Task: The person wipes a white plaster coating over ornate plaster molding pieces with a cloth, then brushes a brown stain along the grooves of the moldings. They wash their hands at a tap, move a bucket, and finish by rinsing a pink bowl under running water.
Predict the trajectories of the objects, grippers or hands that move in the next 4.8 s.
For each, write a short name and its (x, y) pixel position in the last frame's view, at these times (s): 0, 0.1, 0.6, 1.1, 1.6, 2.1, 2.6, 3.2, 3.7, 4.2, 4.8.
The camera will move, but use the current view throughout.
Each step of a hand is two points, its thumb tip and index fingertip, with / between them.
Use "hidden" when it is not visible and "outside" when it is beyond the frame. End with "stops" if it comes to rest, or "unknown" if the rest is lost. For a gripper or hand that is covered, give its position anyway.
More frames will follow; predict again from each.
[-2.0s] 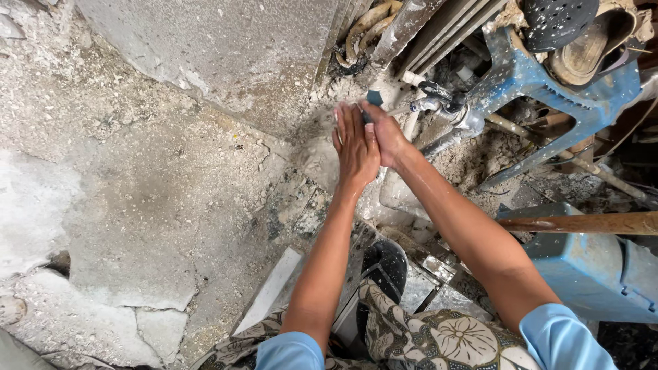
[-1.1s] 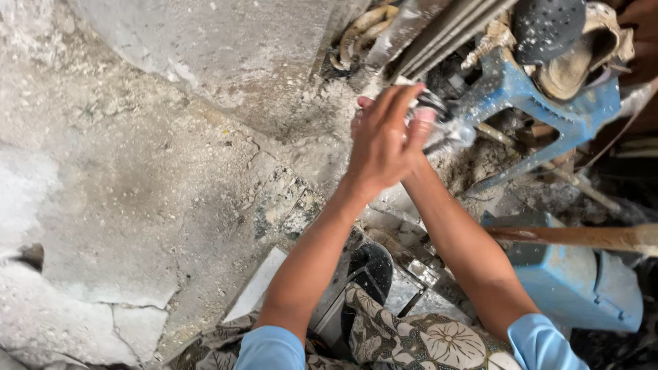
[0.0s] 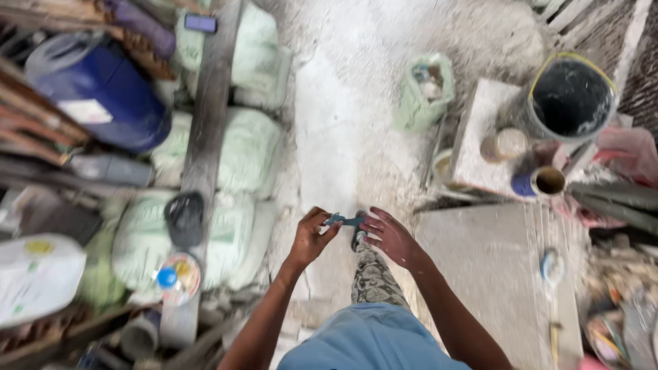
small blue scraper: (344, 220) (342, 189) (314, 102) outside outside outside outside outside outside outside outside
left hand: (337, 226)/(335, 220) (340, 198)/(337, 192) (321, 110)/(317, 116) (379, 5)/(378, 4) outside outside outside outside outside outside outside
right hand: (382, 211)/(363, 204) (394, 181)/(374, 179) (436, 82)/(428, 82) (454, 32)/(446, 37) outside outside outside outside outside outside outside

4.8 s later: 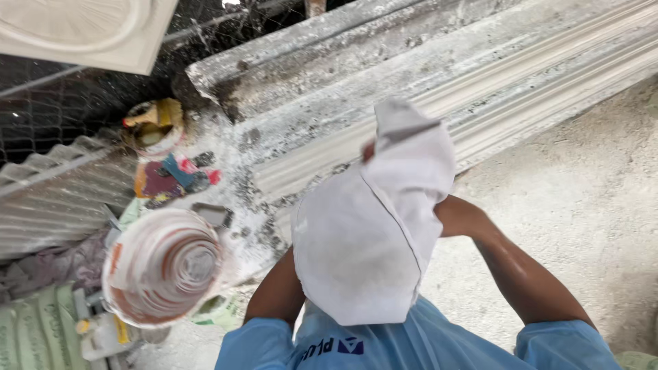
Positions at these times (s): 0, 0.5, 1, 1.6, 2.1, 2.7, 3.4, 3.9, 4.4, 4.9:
white cloth: (370, 221) (413, 281) (438, 287) (341, 269) (387, 220) (399, 262) (290, 206) outside (171, 51) hidden
long brown cornice mold with grey back: (380, 57) (380, 57) (380, 57) (380, 57) (380, 57) (380, 57) (380, 57) (380, 57) (380, 57) (351, 92)
left hand: (407, 176)/(424, 147) (433, 287)/(444, 264) (418, 367)/(421, 333) (360, 232)/(372, 203) (416, 310)/(406, 277) (417, 337)/(413, 285) (355, 151)/(340, 128) outside unknown
right hand: (410, 217)/(400, 205) (406, 264)/(385, 264) (446, 263)/(428, 259) (382, 239)/(366, 238) (394, 191)/(376, 195) (416, 216)/(398, 209) (373, 159)/(329, 135) (414, 109)/(405, 102) (402, 169)/(393, 168) (404, 127)/(397, 131)

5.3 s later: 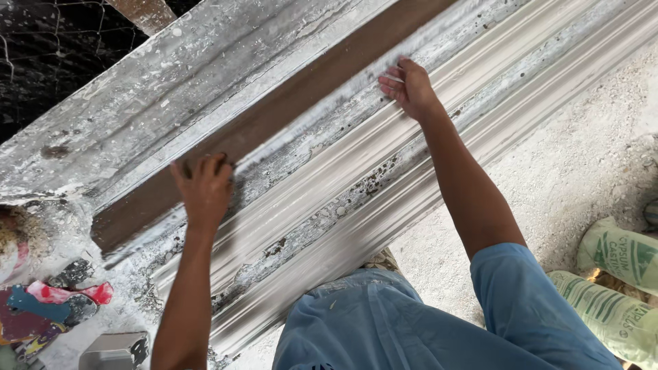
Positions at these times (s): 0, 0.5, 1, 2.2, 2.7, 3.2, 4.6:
long brown cornice mold with grey back: (298, 95) (349, 72) (341, 76) (335, 50) (365, 50) stops
left hand: (227, 178)/(225, 171) (251, 180)/(245, 175) (248, 167)/(241, 156) (117, 175)/(98, 189) unknown
right hand: (398, 52)/(389, 55) (390, 57)/(386, 73) (409, 39)/(410, 41) (340, 78)/(341, 38) (297, 136)/(291, 125) (323, 166)/(315, 159) (314, 167)/(310, 160)

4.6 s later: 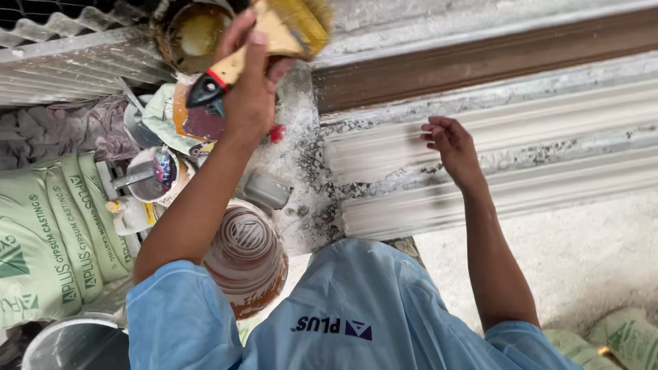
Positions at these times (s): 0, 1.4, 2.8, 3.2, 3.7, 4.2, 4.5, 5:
paintbrush with black-tipped wooden handle: (262, 46) outside outside outside outside outside outside outside
left hand: (252, 38)/(248, 17) outside outside outside outside outside outside (608, 49)/(601, 41)
right hand: (436, 127)/(430, 120) (629, 90)/(634, 76) outside outside outside outside outside outside

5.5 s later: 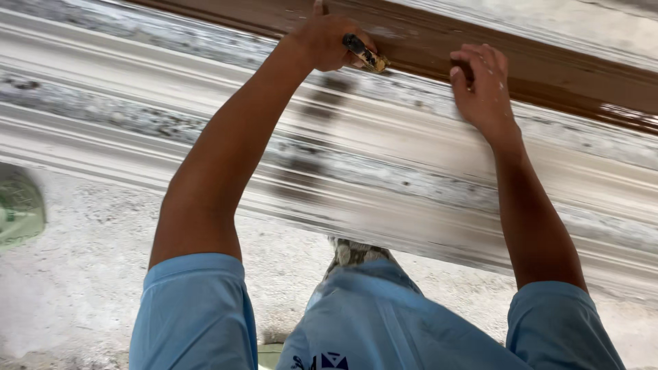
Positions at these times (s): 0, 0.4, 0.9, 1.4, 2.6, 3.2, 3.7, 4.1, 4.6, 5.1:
paintbrush with black-tipped wooden handle: (368, 57) (285, 52) (176, 34) (104, 6) (350, 5) (499, 55) (620, 115) outside outside (612, 76)
left hand: (358, 67)/(370, 56) (280, 56)/(295, 45) (163, 41)/(188, 23) (102, 15)/outside (364, 8)/outside (510, 58)/(523, 28) (628, 118)/(651, 84) outside outside (620, 88)/(612, 69)
right hand: (456, 72)/(454, 59) (374, 76)/(369, 63) (306, 86)/(304, 72) (316, 83)/(315, 69) (425, 181)/(426, 170) (538, 214)/(541, 202) (650, 244)/(651, 231) outside outside outside

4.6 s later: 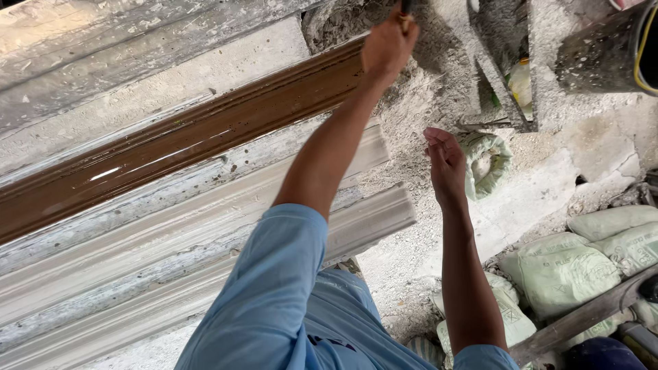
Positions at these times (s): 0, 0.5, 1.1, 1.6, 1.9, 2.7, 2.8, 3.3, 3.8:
paintbrush with black-tipped wooden handle: (405, 17) (255, 56) (63, 94) outside outside outside outside outside outside
left hand: (421, 10)/(414, 3) (267, 62)/(253, 50) (80, 108)/(59, 96) outside outside outside outside outside outside
right hand: (431, 138)/(428, 130) (374, 111)/(368, 106) (234, 145)/(231, 140) (99, 168)/(91, 162) (52, 200)/(44, 195) (74, 197)/(81, 189) (92, 199)/(97, 190) (112, 222)/(115, 214) (157, 224)/(155, 215)

